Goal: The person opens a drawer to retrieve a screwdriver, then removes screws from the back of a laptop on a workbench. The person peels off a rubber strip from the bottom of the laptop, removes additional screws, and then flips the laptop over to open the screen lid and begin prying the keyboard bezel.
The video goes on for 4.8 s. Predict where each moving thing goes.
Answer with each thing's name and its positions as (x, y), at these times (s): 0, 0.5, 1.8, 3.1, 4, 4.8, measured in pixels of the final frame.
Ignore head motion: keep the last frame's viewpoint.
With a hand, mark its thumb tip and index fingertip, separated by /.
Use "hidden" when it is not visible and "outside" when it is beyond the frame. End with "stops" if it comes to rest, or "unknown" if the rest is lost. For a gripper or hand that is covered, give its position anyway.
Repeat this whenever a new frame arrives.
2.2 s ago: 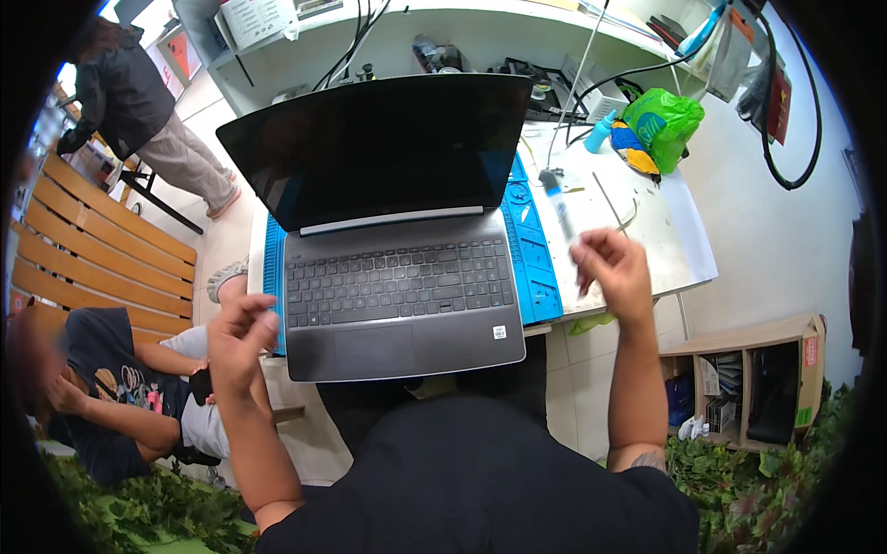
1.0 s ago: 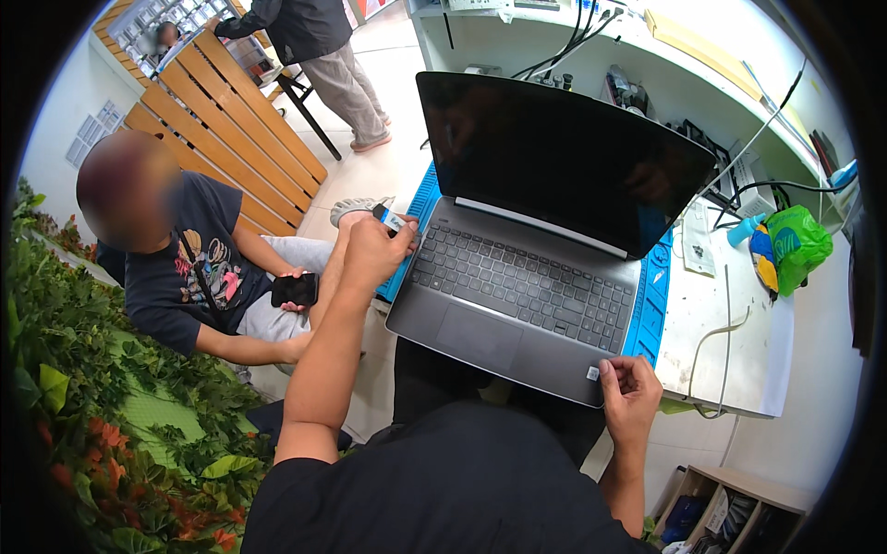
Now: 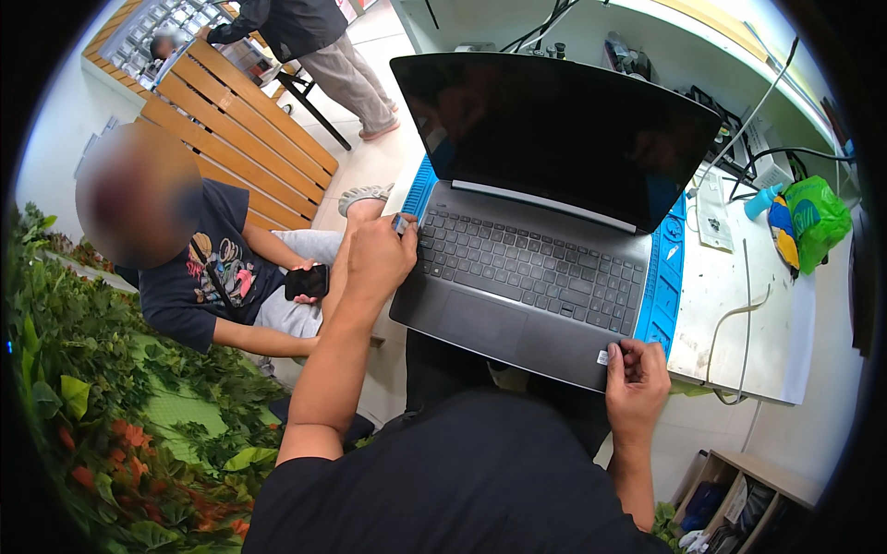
thin metal pry tool with blue and white label: (401, 224) (386, 219) (393, 243) (360, 299) (379, 339) (401, 337)
left hand: (415, 224)/(410, 219) (408, 220)/(408, 224) (405, 243)/(398, 223) (384, 296)/(388, 293) (392, 335)/(402, 327) (399, 336)/(415, 328)

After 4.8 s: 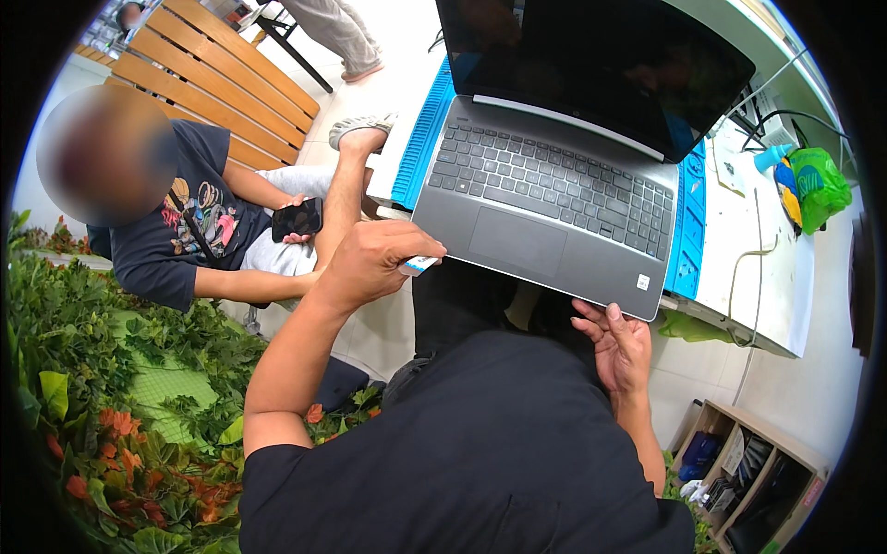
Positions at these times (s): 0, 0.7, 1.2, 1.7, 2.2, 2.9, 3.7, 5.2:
thin metal pry tool with blue and white label: (420, 263) (435, 276) (442, 312) (490, 282) (510, 293) (557, 304) (567, 310) (575, 300)
gray laptop: (563, 144) (567, 141) (571, 143) (573, 141) (576, 140) (582, 142) (589, 148) (601, 152)
left hand: (416, 263)/(437, 251) (436, 272)/(463, 260) (462, 281)/(472, 277) (501, 285)/(511, 278) (525, 294)/(534, 286) (556, 305)/(572, 294) (573, 303)/(582, 297) (598, 308)/(607, 305)
right hand: (617, 304)/(599, 290) (613, 306)/(596, 289) (612, 305)/(595, 286) (611, 305)/(592, 287) (611, 306)/(593, 289) (613, 308)/(595, 292) (619, 311)/(613, 290) (624, 313)/(622, 285)

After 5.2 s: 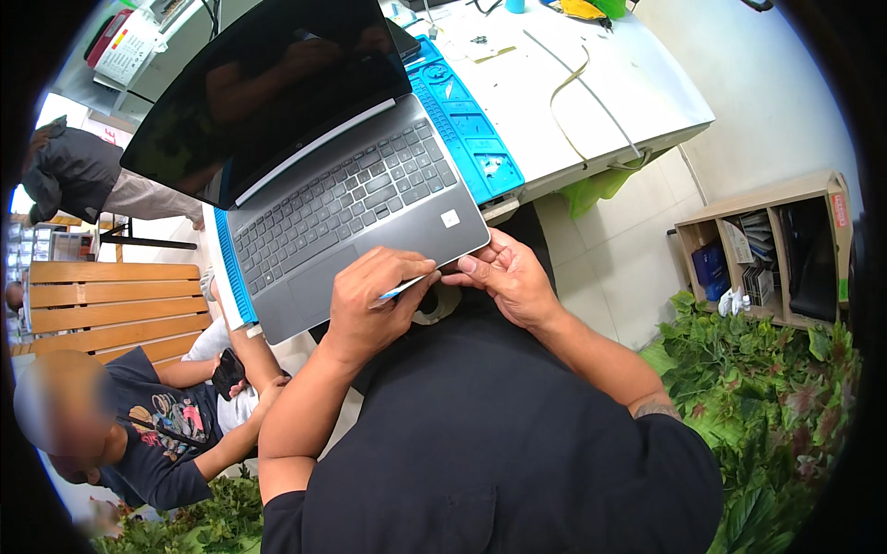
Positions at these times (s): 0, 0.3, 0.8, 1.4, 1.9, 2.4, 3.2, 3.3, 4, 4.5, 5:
thin metal pry tool with blue and white label: (401, 289) (404, 296) (415, 297) (450, 323) (423, 272) (434, 271) (473, 309) (465, 272) (468, 305) (431, 237) (471, 198)
gray laptop: (323, 162) (324, 162) (324, 159) (322, 160) (325, 155) (329, 153) (328, 152) (329, 152) (330, 147) (343, 149) (339, 148)
left hand: (432, 275)/(429, 269) (432, 279)/(430, 273) (430, 278)/(433, 269) (441, 287)/(451, 276) (445, 268)/(448, 259) (449, 266)/(453, 254) (469, 272)/(482, 259) (468, 264)/(479, 251) (474, 270)/(483, 258) (470, 252)/(471, 239) (471, 229)/(486, 219)
right hand: (467, 255)/(453, 232) (460, 255)/(447, 238) (458, 257)/(446, 238) (464, 256)/(451, 242) (482, 243)/(453, 228) (485, 241)/(454, 234) (494, 252)/(459, 235) (493, 252)/(457, 234) (492, 249)/(464, 243) (476, 243)/(448, 228) (468, 250)/(447, 235)

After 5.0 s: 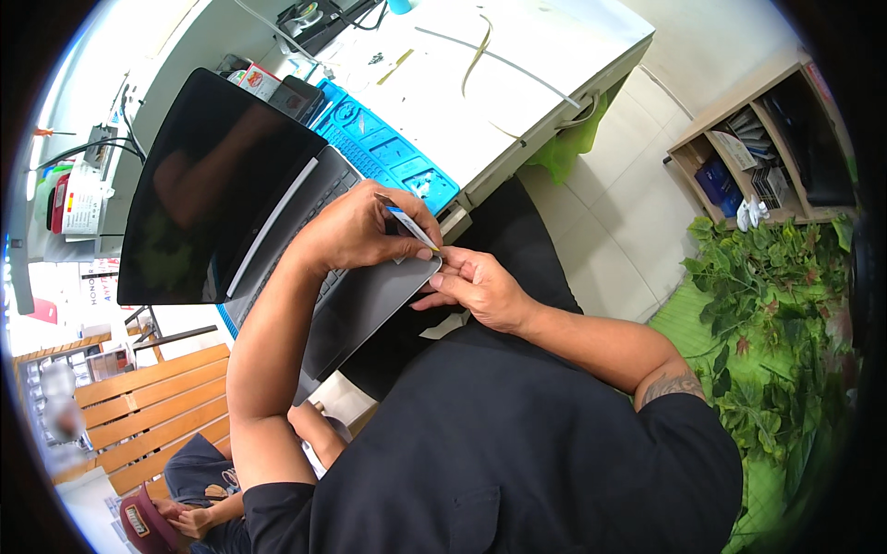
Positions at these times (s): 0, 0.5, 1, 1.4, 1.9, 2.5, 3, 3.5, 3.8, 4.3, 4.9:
thin metal pry tool with blue and white label: (412, 227) (424, 222) (419, 226) (405, 230) (419, 238) (457, 221) (408, 220) (407, 217) (388, 222) (430, 226) (401, 223)
left hand: (424, 256)/(433, 242) (430, 254)/(439, 241) (428, 250)/(438, 240) (424, 254)/(433, 245) (415, 251)/(431, 249) (423, 242)/(433, 230) (405, 237)/(413, 230) (404, 235)/(414, 229) (390, 239)/(410, 232) (410, 240)/(419, 231) (402, 241)/(414, 233)
right hand: (431, 274)/(410, 266) (433, 273)/(415, 264) (432, 273)/(414, 266) (433, 274)/(412, 263) (432, 275)/(412, 266) (432, 277)/(411, 268) (435, 272)/(412, 263) (441, 242)/(413, 255) (440, 244)/(412, 257) (438, 252)/(424, 262) (439, 250)/(436, 269)

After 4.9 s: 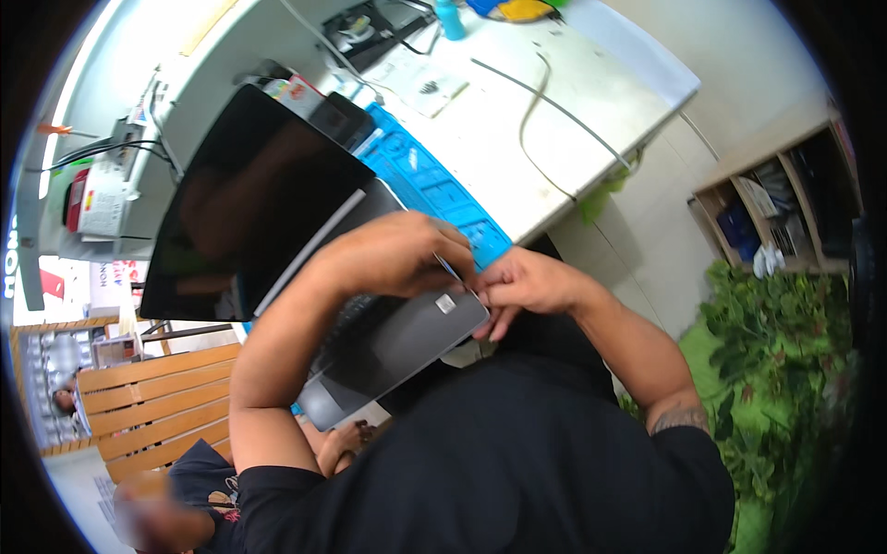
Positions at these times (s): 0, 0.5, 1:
thin metal pry tool with blue and white label: (450, 270) (451, 271) (431, 307)
left hand: (450, 288)/(463, 282) (440, 287)/(461, 279) (431, 303)/(462, 291)

